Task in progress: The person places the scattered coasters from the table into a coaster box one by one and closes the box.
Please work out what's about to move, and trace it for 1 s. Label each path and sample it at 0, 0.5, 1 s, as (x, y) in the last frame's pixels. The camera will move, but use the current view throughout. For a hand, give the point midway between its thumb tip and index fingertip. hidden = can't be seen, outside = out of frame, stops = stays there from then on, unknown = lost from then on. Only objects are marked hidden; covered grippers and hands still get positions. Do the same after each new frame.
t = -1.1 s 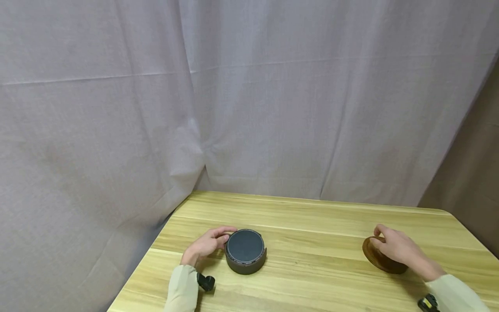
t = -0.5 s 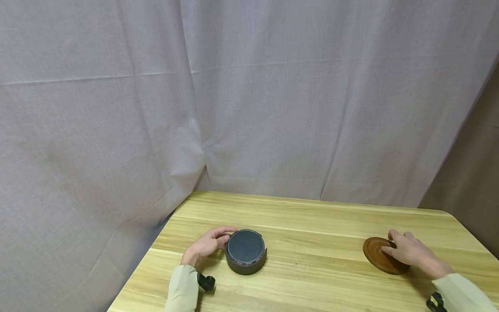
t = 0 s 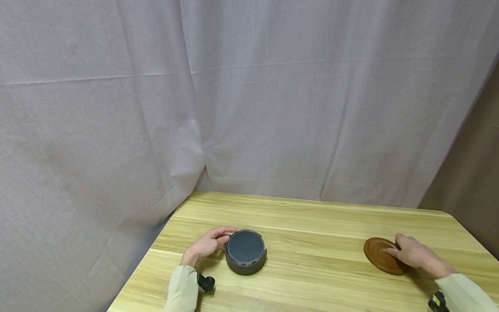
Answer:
right hand: (397, 247) (399, 243) (394, 233)

